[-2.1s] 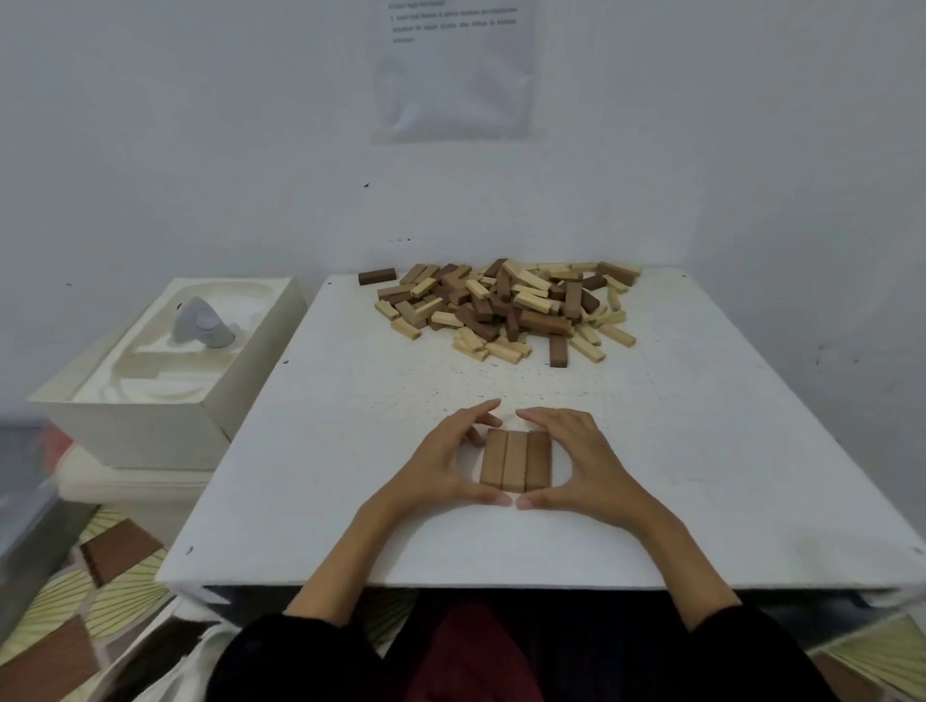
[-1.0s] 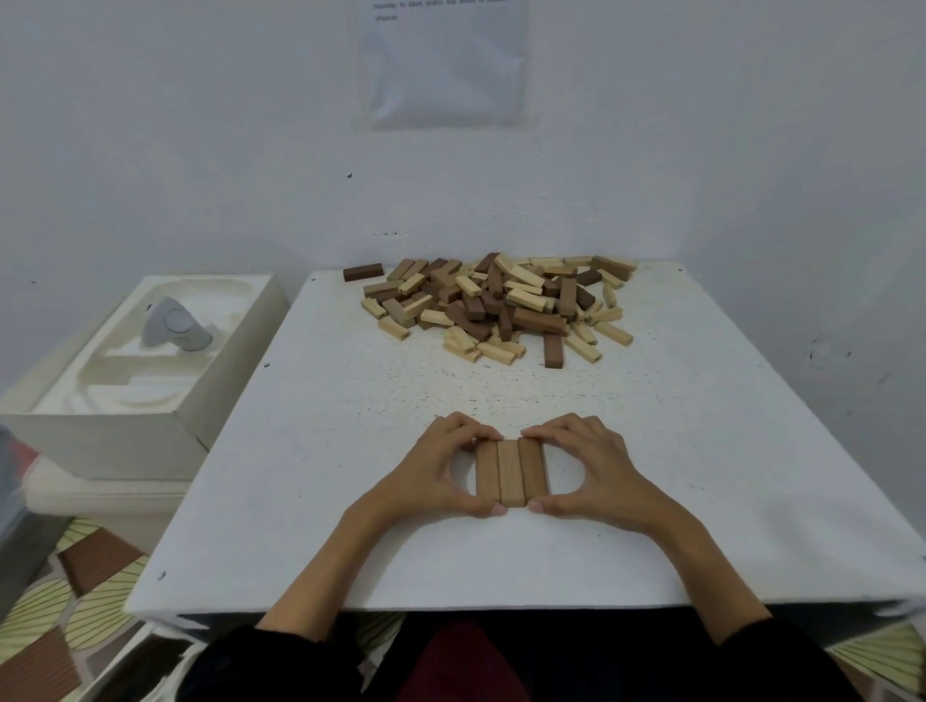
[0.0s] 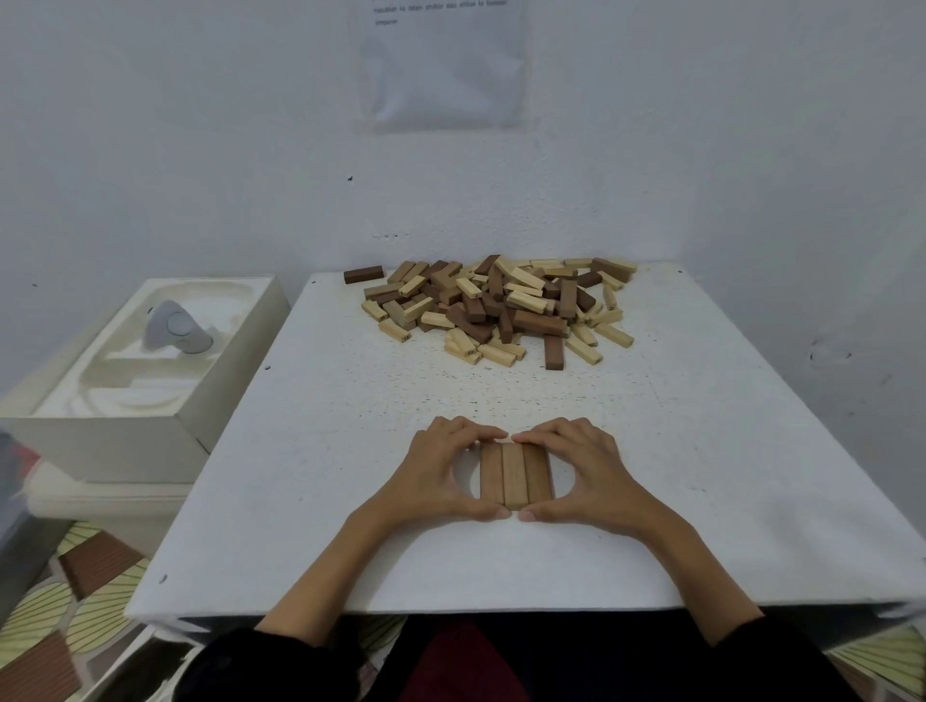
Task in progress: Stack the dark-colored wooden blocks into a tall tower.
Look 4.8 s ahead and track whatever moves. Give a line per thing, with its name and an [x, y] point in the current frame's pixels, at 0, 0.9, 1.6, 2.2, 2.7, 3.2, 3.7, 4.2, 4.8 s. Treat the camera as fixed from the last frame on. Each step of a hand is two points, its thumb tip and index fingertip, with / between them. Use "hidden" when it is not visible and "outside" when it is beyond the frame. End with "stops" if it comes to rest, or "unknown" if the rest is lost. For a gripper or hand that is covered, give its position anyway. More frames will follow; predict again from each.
row of three light brown wooden blocks: [515, 475] [511, 474] [365, 451] [303, 466] stops
row of three mixed brown wooden blocks: hidden hidden hidden hidden hidden hidden hidden [564, 342] [539, 362]
left hand: [511, 512]/[510, 435] [514, 509]/[507, 440] [360, 482]/[372, 416] [297, 502]/[315, 435] [295, 501]/[314, 436] [350, 411]/[353, 363] [463, 332]/[451, 302] [493, 336]/[455, 293] [472, 361]/[462, 320]
right hand: [517, 511]/[508, 434] [518, 508]/[510, 437] [368, 487]/[375, 413] [300, 498]/[317, 429] [299, 499]/[318, 429] [370, 448]/[391, 374] [534, 328]/[550, 307] [562, 350]/[549, 338] [556, 383]/[539, 370]

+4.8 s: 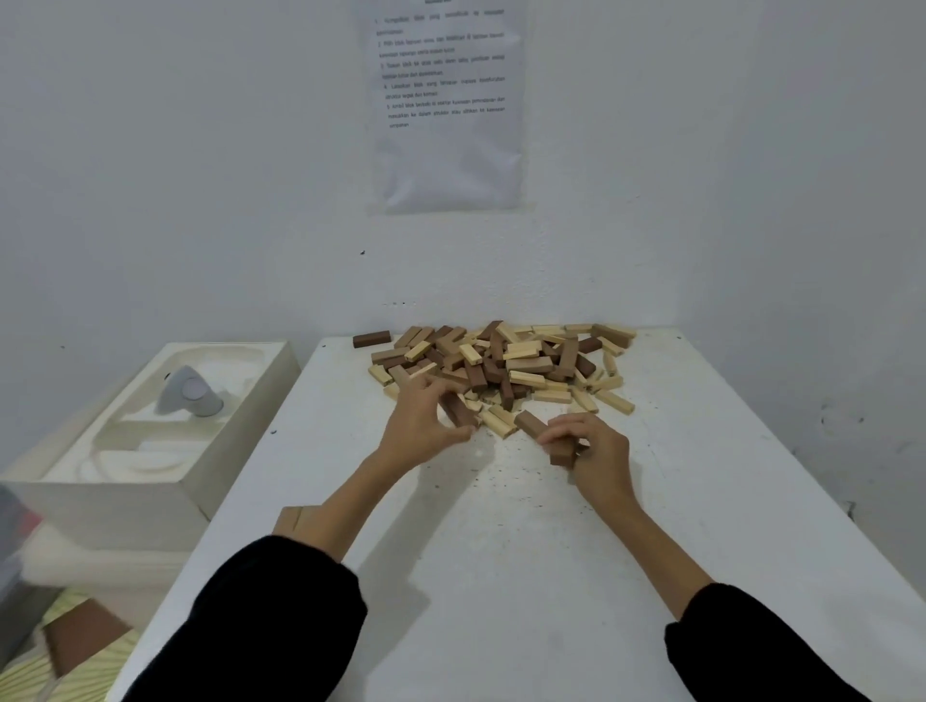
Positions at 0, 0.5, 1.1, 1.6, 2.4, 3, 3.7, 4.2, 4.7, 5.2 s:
row of three mixed brown wooden blocks: [538, 431] [535, 512] [539, 507] [528, 501] [524, 513] [518, 511] [518, 511] [518, 511] [515, 512] [376, 504]
left hand: [473, 429]/[464, 388] [510, 548]/[496, 476] [557, 545]/[533, 467] [574, 533]/[531, 467] [490, 453]/[501, 444] [519, 551]/[489, 459] [515, 555]/[475, 460] [527, 573]/[480, 468] [506, 551]/[498, 478] [356, 550]/[371, 472]
right hand: [556, 452]/[539, 439] [554, 505]/[548, 475] [586, 510]/[540, 467] [609, 494]/[577, 445] [559, 452]/[545, 444] [536, 556]/[534, 463] [545, 576]/[559, 468] [526, 571]/[546, 468] [525, 551]/[522, 481] [380, 548]/[395, 471]

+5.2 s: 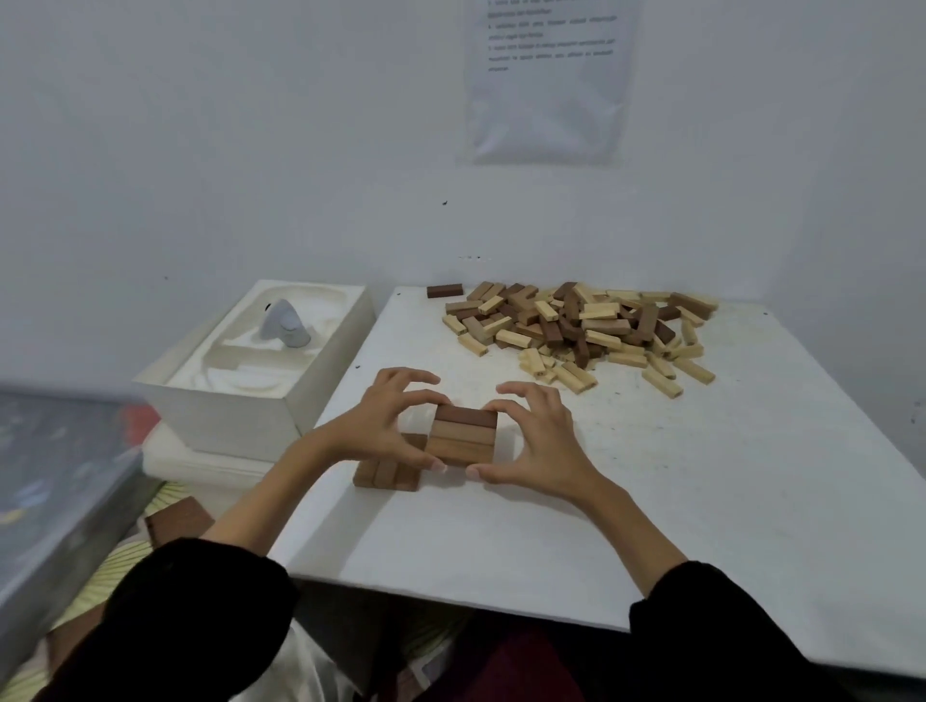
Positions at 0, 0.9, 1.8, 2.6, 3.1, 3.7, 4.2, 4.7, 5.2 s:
row of three mixed brown wooden blocks: [463, 434] [385, 451] stops
row of three dark brown wooden blocks: hidden hidden hidden hidden [584, 342] [634, 380] [564, 447] [575, 473] [576, 474]
left hand: [448, 469]/[456, 407] [361, 484]/[380, 427] [361, 493]/[377, 435] [539, 359]/[537, 347] [559, 341]/[573, 317] [564, 322]/[570, 303] [552, 423]/[558, 432] [565, 471]/[569, 417] [568, 508]/[568, 424]
right hand: [470, 471]/[477, 409] [389, 482]/[405, 420] [399, 492]/[420, 425] [588, 360]/[581, 346] [599, 354]/[603, 338] [647, 391]/[645, 371] [648, 404]/[650, 390] [597, 444]/[595, 423] [592, 514]/[586, 435]

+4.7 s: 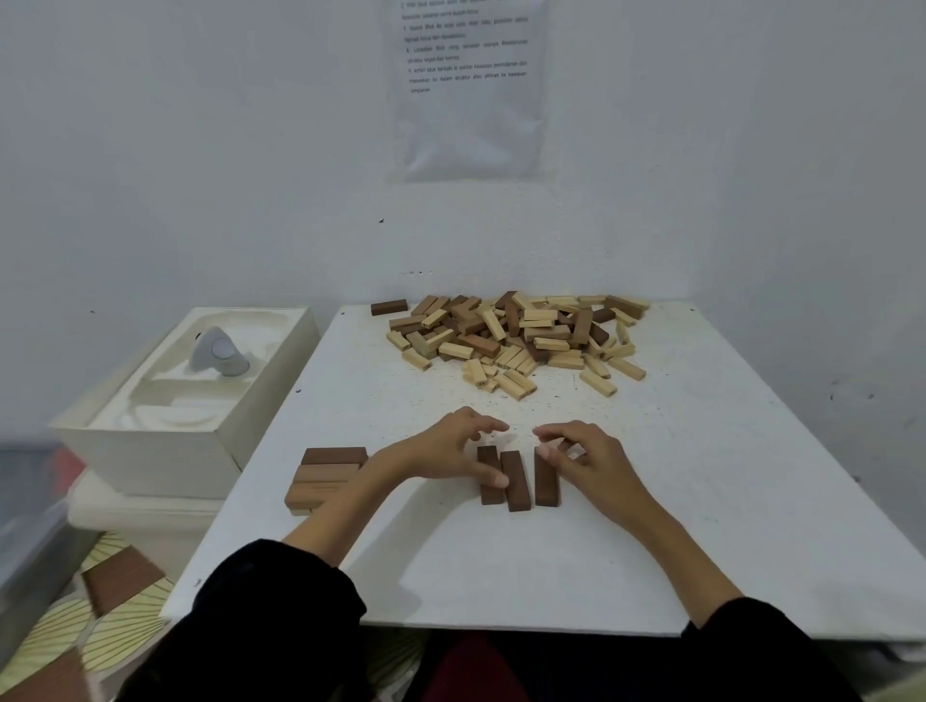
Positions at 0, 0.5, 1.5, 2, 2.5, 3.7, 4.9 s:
row of three dark brown wooden blocks: [517, 479] [517, 480] [490, 467] [348, 455] [320, 469] [321, 470] hidden
left hand: [506, 478]/[510, 424] [511, 514]/[508, 431] [486, 500]/[486, 435] [340, 491]/[356, 427] [306, 502]/[328, 444] [312, 512]/[334, 443] [482, 335]/[485, 319]
right hand: [535, 448]/[532, 428] [532, 518]/[525, 441] [496, 500]/[492, 436] [349, 488]/[362, 420] [317, 496]/[335, 434] [322, 512]/[341, 435] [546, 377]/[536, 359]

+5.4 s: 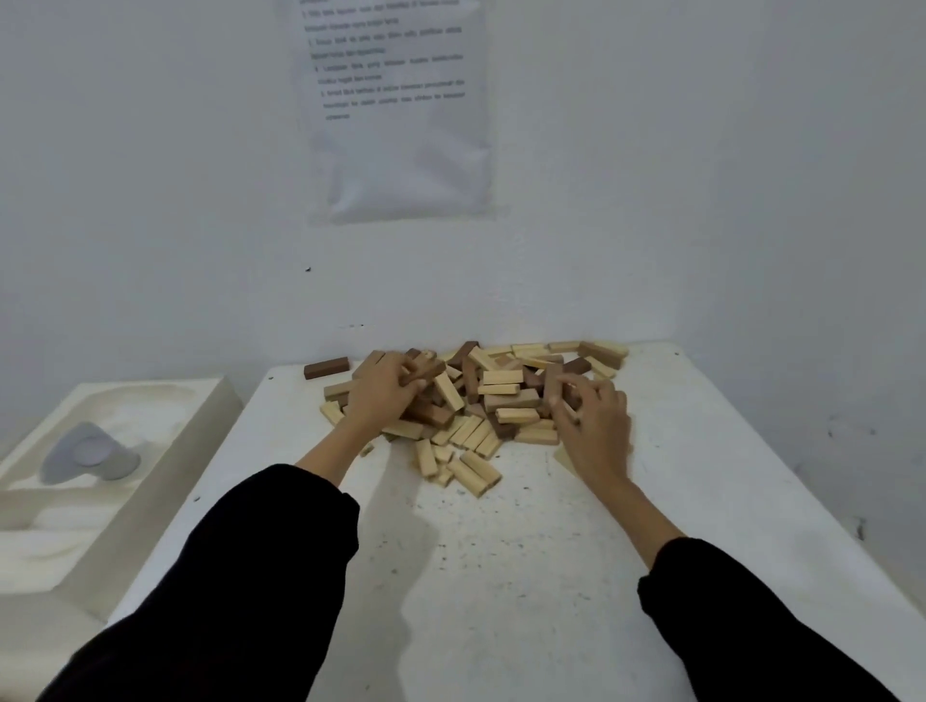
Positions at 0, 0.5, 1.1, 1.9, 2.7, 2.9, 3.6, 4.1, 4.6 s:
row of three medium brown wooden blocks: [425, 372] [440, 392] [468, 400] [478, 619] [475, 601] [479, 597] [481, 586] [478, 579] [476, 589]
left hand: [421, 377]/[410, 366] [420, 415]/[453, 395] [462, 445]/[465, 421] [464, 654]/[455, 602] [440, 585]/[432, 537] [452, 564]/[454, 541] [441, 571]/[409, 527] [477, 628]/[412, 522] [464, 637]/[444, 541]
right hand: [557, 400]/[561, 384] [543, 400]/[539, 378] [534, 464]/[519, 438] [532, 653]/[521, 605] [514, 638]/[508, 563] [481, 633]/[499, 548] [485, 652]/[533, 536] [496, 635]/[518, 502] [490, 655]/[486, 550]

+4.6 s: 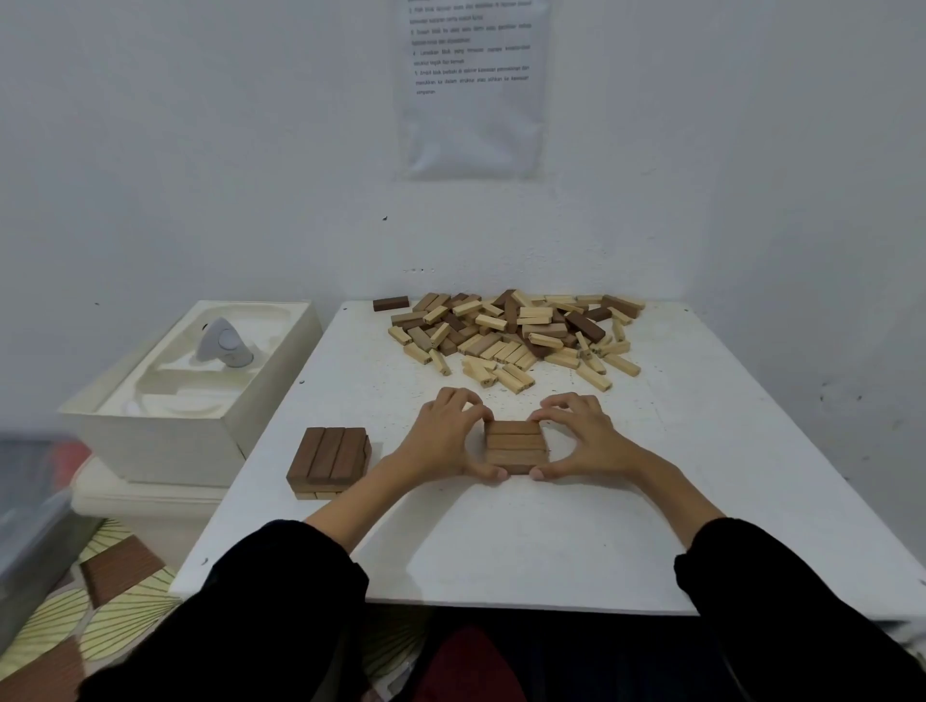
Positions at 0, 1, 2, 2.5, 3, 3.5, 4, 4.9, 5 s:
row of three medium brown wooden blocks: [515, 444] [324, 440] [321, 445] stops
left hand: [506, 471]/[492, 415] [302, 475]/[316, 415] [272, 411]/[318, 409] [306, 484]/[323, 419] [312, 489]/[328, 429] [313, 492]/[330, 427] [238, 407]/[288, 404] [260, 400]/[302, 408] [280, 443]/[293, 400]
right hand: [526, 477]/[523, 421] [331, 469]/[351, 410] [323, 438]/[355, 420] [324, 476]/[355, 404] [334, 483]/[350, 414] [332, 489]/[357, 424] [363, 422]/[383, 401] [342, 419]/[365, 412] [331, 436]/[369, 402]

